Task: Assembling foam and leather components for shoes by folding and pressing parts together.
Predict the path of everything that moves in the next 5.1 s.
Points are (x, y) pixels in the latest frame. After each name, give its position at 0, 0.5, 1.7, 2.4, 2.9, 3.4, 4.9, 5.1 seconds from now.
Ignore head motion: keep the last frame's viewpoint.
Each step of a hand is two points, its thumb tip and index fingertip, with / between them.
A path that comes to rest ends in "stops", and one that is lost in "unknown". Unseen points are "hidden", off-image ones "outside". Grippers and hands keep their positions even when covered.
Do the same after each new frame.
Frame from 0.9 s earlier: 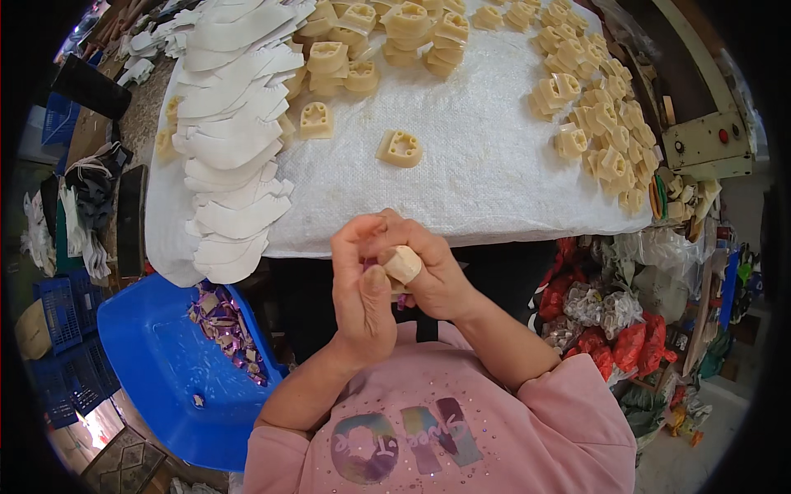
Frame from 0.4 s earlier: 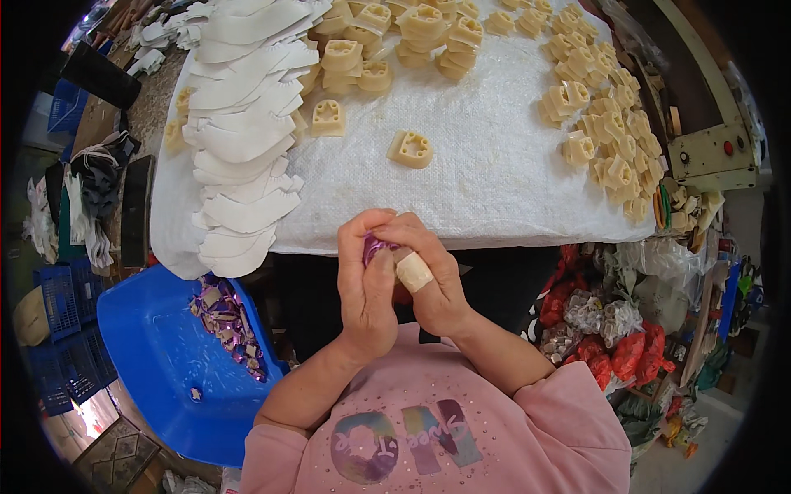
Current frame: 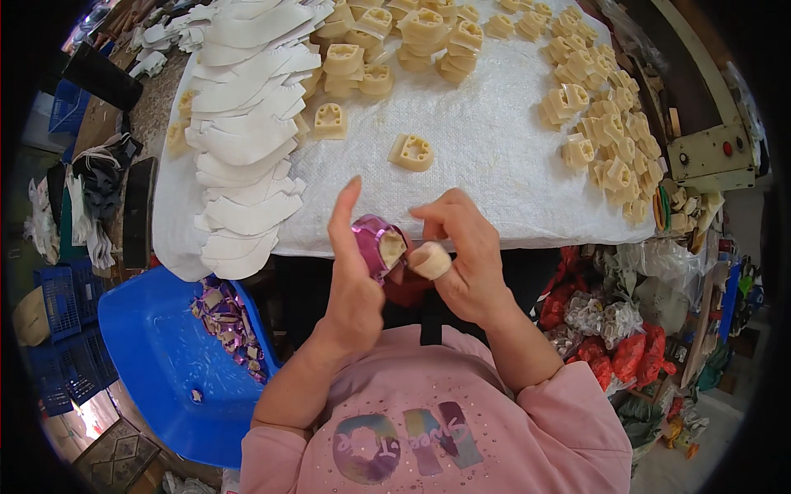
purple foil-wrapped heel block: (379, 246) (402, 252) (393, 253) (387, 245) (222, 311) hidden hidden hidden
purple leather strip with white backing: hidden hidden hidden hidden hidden (252, 216) (364, 166) (369, 179)
left hand: (379, 272)/(351, 188) (402, 271)/(390, 223) (414, 252)/(378, 239) (389, 246)/(375, 200) (237, 308)/(206, 291) (257, 277)/(235, 251) (274, 260)/(254, 226) (277, 261)/(255, 227)
right hand: (405, 246)/(411, 210) (426, 218)/(407, 227) (417, 229)/(392, 223) (399, 232)/(389, 209) (316, 226)/(291, 204) (312, 206)/(290, 196) (358, 200)/(363, 193) (380, 208)/(383, 203)

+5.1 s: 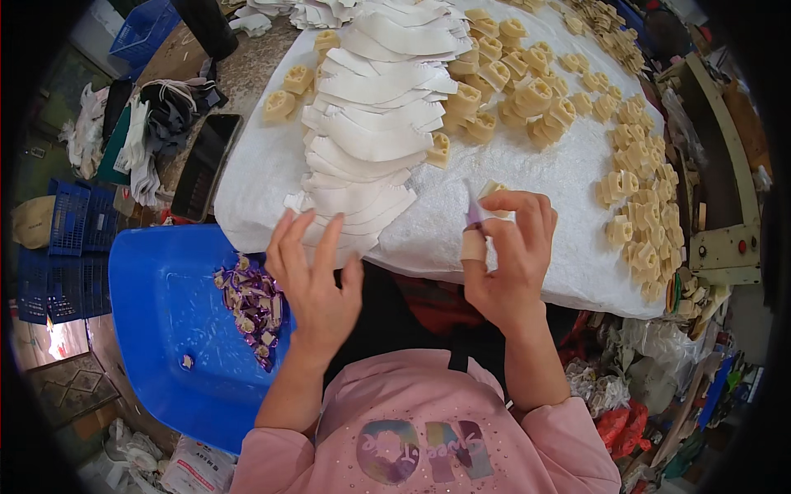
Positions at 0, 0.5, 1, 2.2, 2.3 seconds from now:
purple leather strip with white backing: (473, 211) (420, 238) (427, 243) (430, 270) (430, 271)
beige plastic heel block: (494, 195) (494, 197) (522, 196) (474, 285) (473, 285)
left hand: (352, 258)/(346, 219) (394, 224)/(432, 217) (408, 229)/(438, 216) (443, 272)/(462, 253) (446, 275)/(462, 253)
right hand: (473, 238)/(482, 235) (486, 215)/(491, 192) (534, 215)/(537, 186) (472, 284)/(491, 271) (474, 282)/(490, 271)

